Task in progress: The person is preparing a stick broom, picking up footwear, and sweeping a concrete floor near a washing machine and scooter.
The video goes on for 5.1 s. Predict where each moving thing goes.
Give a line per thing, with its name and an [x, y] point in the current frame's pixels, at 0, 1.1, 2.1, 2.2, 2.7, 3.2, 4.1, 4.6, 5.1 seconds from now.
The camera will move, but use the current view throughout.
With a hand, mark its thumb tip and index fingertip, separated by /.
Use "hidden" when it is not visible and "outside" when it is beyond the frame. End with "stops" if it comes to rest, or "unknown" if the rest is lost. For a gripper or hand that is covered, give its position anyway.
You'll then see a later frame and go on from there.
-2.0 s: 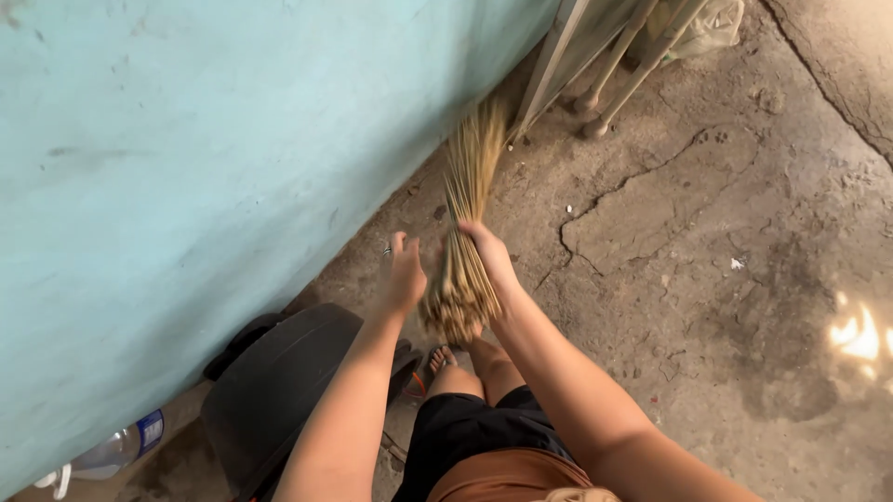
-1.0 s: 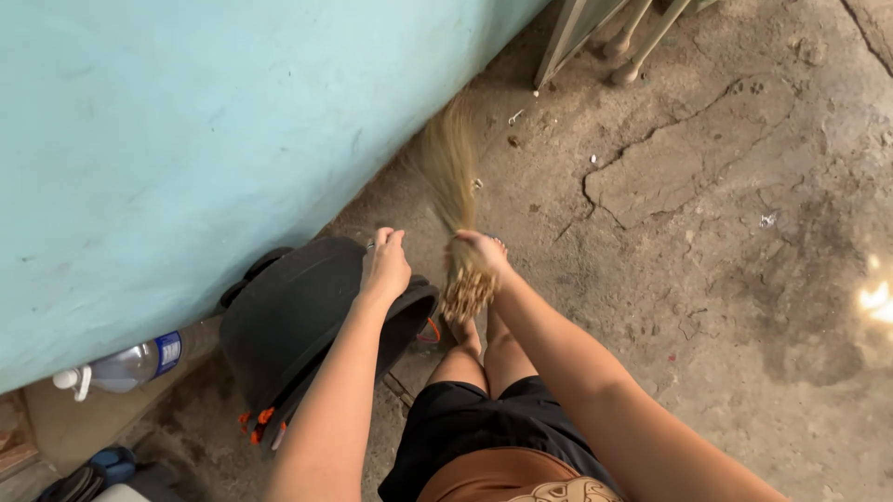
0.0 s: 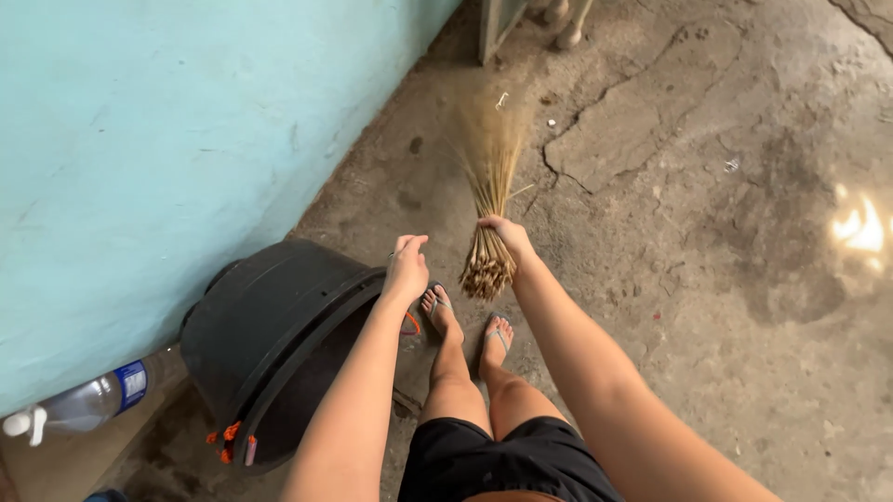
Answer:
straw-colored stick broom: [491, 195] [573, 285] [437, 316] [444, 317] [406, 289] [393, 304] [499, 208] [535, 186] [536, 145]
stacked black plastic basins: [286, 351] [286, 351] [286, 351] [286, 351] [299, 330] [309, 323] [388, 240] [392, 171] [388, 168]
left hand: [419, 257]/[422, 239] [466, 303]/[465, 287] [418, 341]/[412, 322] [405, 347]/[399, 328] [319, 363]/[295, 348] [296, 376]/[294, 359] [376, 257]/[380, 235] [387, 196]/[386, 179] [403, 178]/[391, 167]
right hand: [476, 225]/[472, 228] [555, 338]/[555, 323] [474, 352]/[464, 341] [478, 346]/[474, 346] [391, 352]/[394, 352] [380, 363]/[379, 363] [466, 286]/[468, 285] [510, 259]/[508, 258] [523, 194]/[515, 198]

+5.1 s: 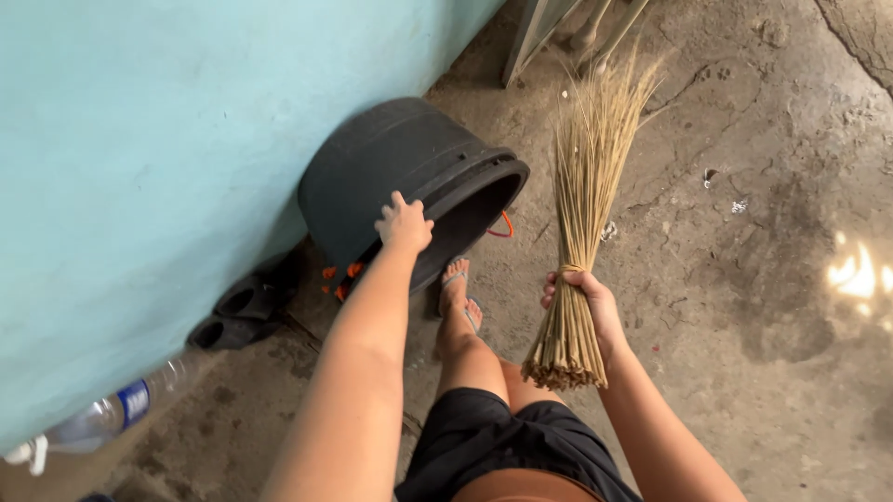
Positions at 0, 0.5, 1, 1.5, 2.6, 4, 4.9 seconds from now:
straw-colored stick broom: [582, 223] [577, 171] [638, 199] [695, 235] [696, 159] [665, 272] [662, 293]
left hand: [429, 225]/[416, 212] [478, 204]/[469, 184] [526, 231]/[527, 225] [547, 255]/[545, 252] [597, 199]/[592, 198] [577, 244]/[574, 234] [574, 283]/[571, 275]
right hand: [565, 273]/[554, 273] [571, 191]/[557, 202] [615, 229]/[608, 229] [663, 281]/[659, 270] [647, 198]/[661, 181] [623, 331]/[634, 312] [621, 344]/[635, 324]

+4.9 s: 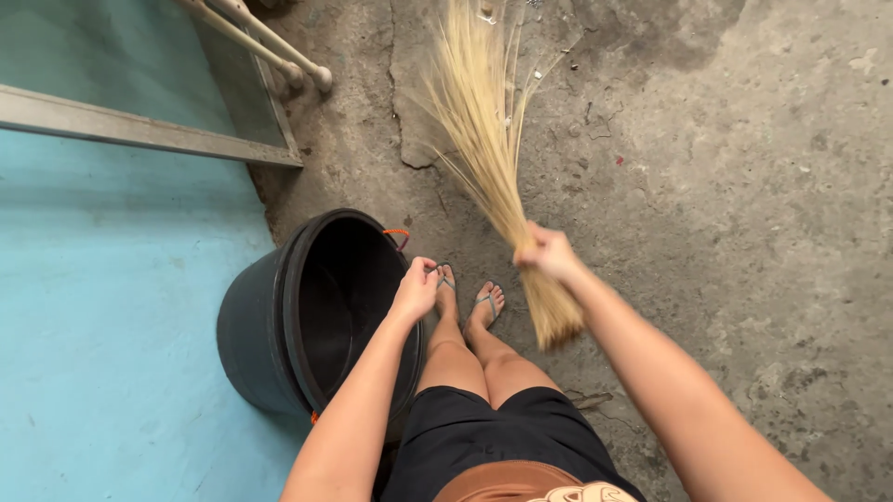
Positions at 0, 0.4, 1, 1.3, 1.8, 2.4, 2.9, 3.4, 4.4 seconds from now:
straw-colored stick broom: [500, 195] [550, 211] [575, 191] [523, 278] [451, 228] [469, 157] [516, 107] [425, 63] [550, 137]
left hand: [437, 272]/[433, 265] [455, 262]/[454, 255] [461, 261]/[460, 255] [472, 257]/[472, 251] [450, 236]/[447, 231] [423, 152]/[421, 149] [431, 130]/[432, 119] [370, 124]/[357, 107] [464, 117]/[461, 114]
right hand: [517, 264]/[514, 233] [572, 264]/[567, 256] [587, 260]/[588, 231] [565, 320]/[561, 288] [503, 287]/[493, 257] [505, 219]/[509, 194] [515, 190]/[524, 161] [408, 122]/[417, 100] [543, 198]/[553, 182]

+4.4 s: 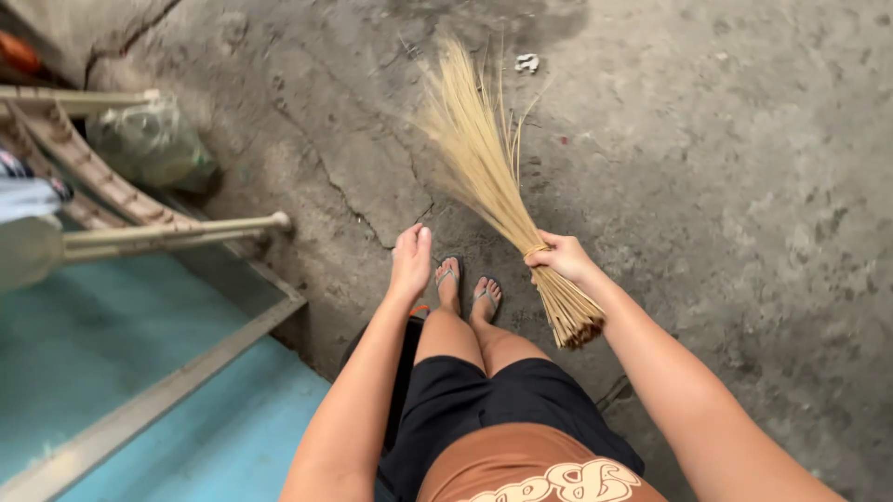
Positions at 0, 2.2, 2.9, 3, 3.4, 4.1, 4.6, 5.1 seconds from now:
straw-colored stick broom: [502, 206] [490, 233] [571, 375] [570, 306] outside [708, 432] [659, 490] outside
left hand: [425, 231]/[419, 223] [479, 200]/[484, 192] [553, 286]/[556, 276] [564, 290]/[568, 277] [608, 340]/[611, 329] [711, 393]/[709, 381] [705, 435]/[704, 422] [719, 499]/[720, 485]
right hand: [528, 262]/[526, 237] [450, 236]/[451, 234] [535, 368]/[536, 359] [520, 331]/[530, 324] [557, 496]/[564, 498] [651, 477]/[660, 461] [621, 473]/[627, 471] outside

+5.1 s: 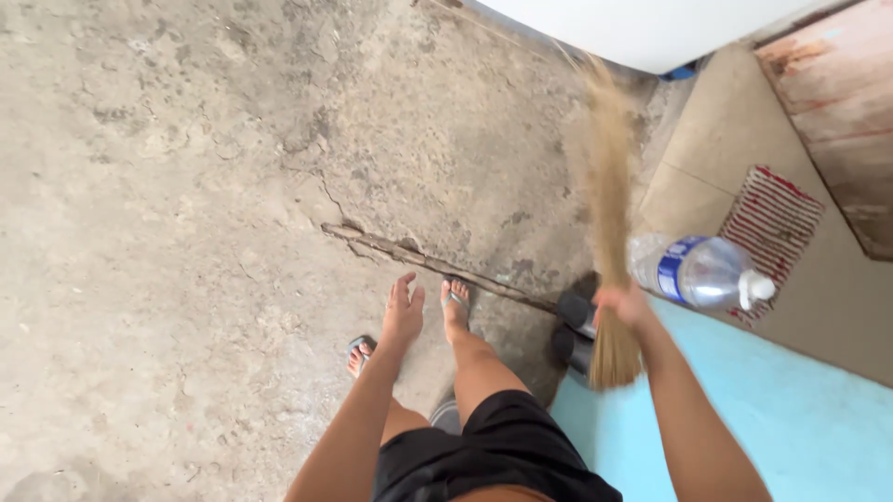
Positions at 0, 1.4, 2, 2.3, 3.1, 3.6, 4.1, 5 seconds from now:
straw-colored stick broom: [610, 230] [466, 105] [393, 130] [340, 111] outside [227, 18] outside outside
left hand: [419, 288]/[410, 273] [346, 245]/[341, 235] [337, 218]/[326, 210] [325, 175]/[308, 170] [311, 93]/[293, 89] [236, 82]/[220, 80] [241, 5]/[225, 6] outside
right hand: [590, 291]/[591, 288] [467, 177]/[478, 146] [426, 194]/[422, 178] [427, 156]/[409, 120] outside [317, 44]/[312, 21] outside outside

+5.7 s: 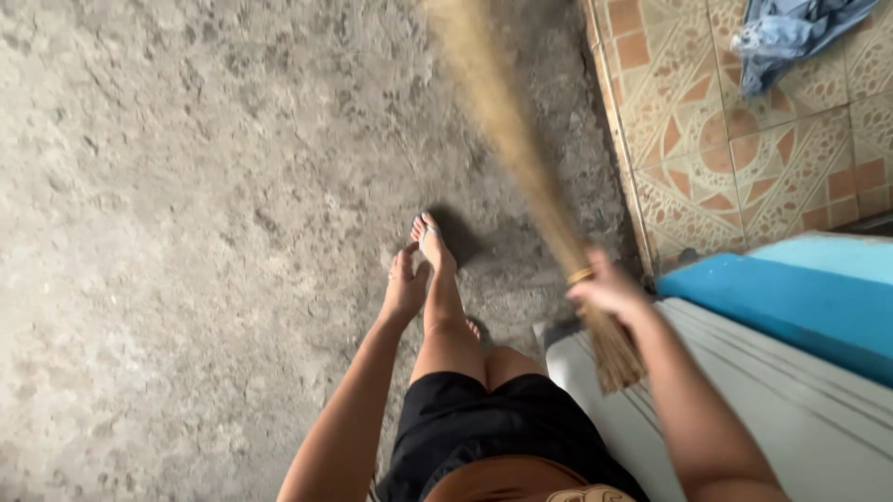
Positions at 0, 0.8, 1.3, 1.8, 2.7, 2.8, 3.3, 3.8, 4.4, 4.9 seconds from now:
straw-colored stick broom: [541, 188] [564, 20] [410, 9] outside outside outside outside outside outside outside
left hand: [425, 268]/[414, 248] [362, 164]/[351, 148] [380, 92]/[369, 76] [385, 13]/[378, 6] outside outside outside outside outside outside
right hand: [564, 293]/[571, 254] [555, 110]/[562, 94] [499, 59]/[486, 38] outside outside outside outside outside outside outside

